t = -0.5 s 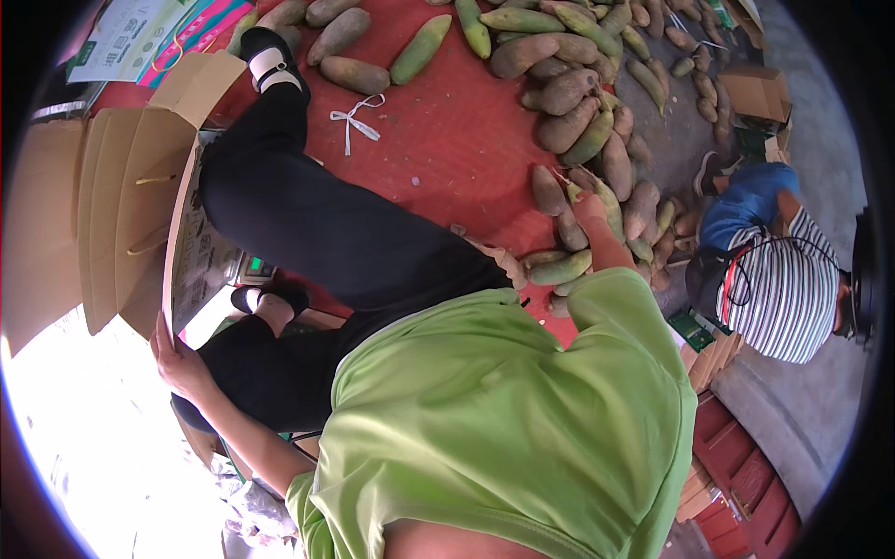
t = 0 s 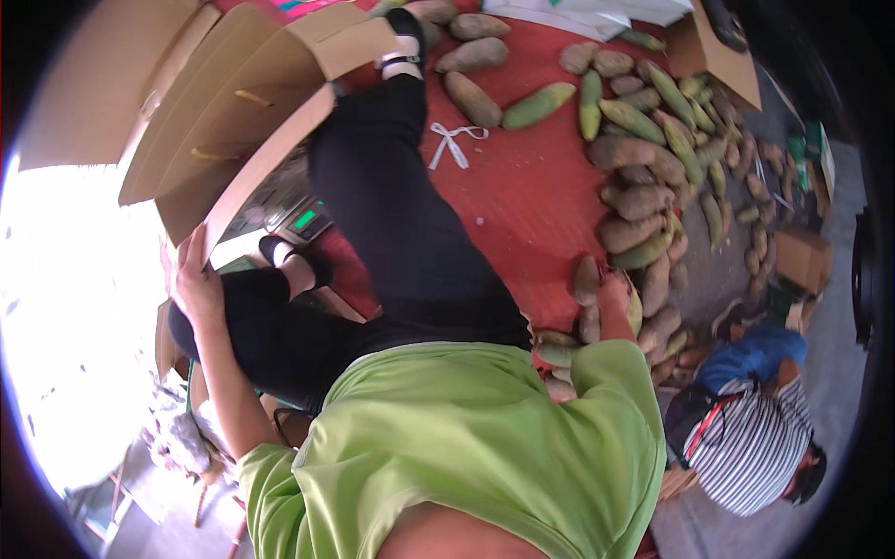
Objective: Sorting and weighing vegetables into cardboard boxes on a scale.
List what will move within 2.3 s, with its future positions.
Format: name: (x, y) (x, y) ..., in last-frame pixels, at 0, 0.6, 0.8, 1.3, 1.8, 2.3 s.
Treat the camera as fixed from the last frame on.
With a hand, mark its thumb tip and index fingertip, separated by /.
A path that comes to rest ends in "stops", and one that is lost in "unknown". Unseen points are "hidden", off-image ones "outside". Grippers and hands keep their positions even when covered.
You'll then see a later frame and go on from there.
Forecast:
yellow-green cucumber: (632, 307) (622, 311) (642, 251) outside (302, 120) (302, 120)
left hand: (203, 258)/(204, 223) (212, 252)/(210, 221) (213, 249)/(210, 222) (214, 246)/(212, 220) (217, 241)/(215, 214) (206, 245)/(209, 216)
right hand: (606, 286)/(608, 277) (629, 277)/(624, 283) (657, 238)/(648, 249) outside (252, 45)/(254, 42) (517, 210)/(517, 207)

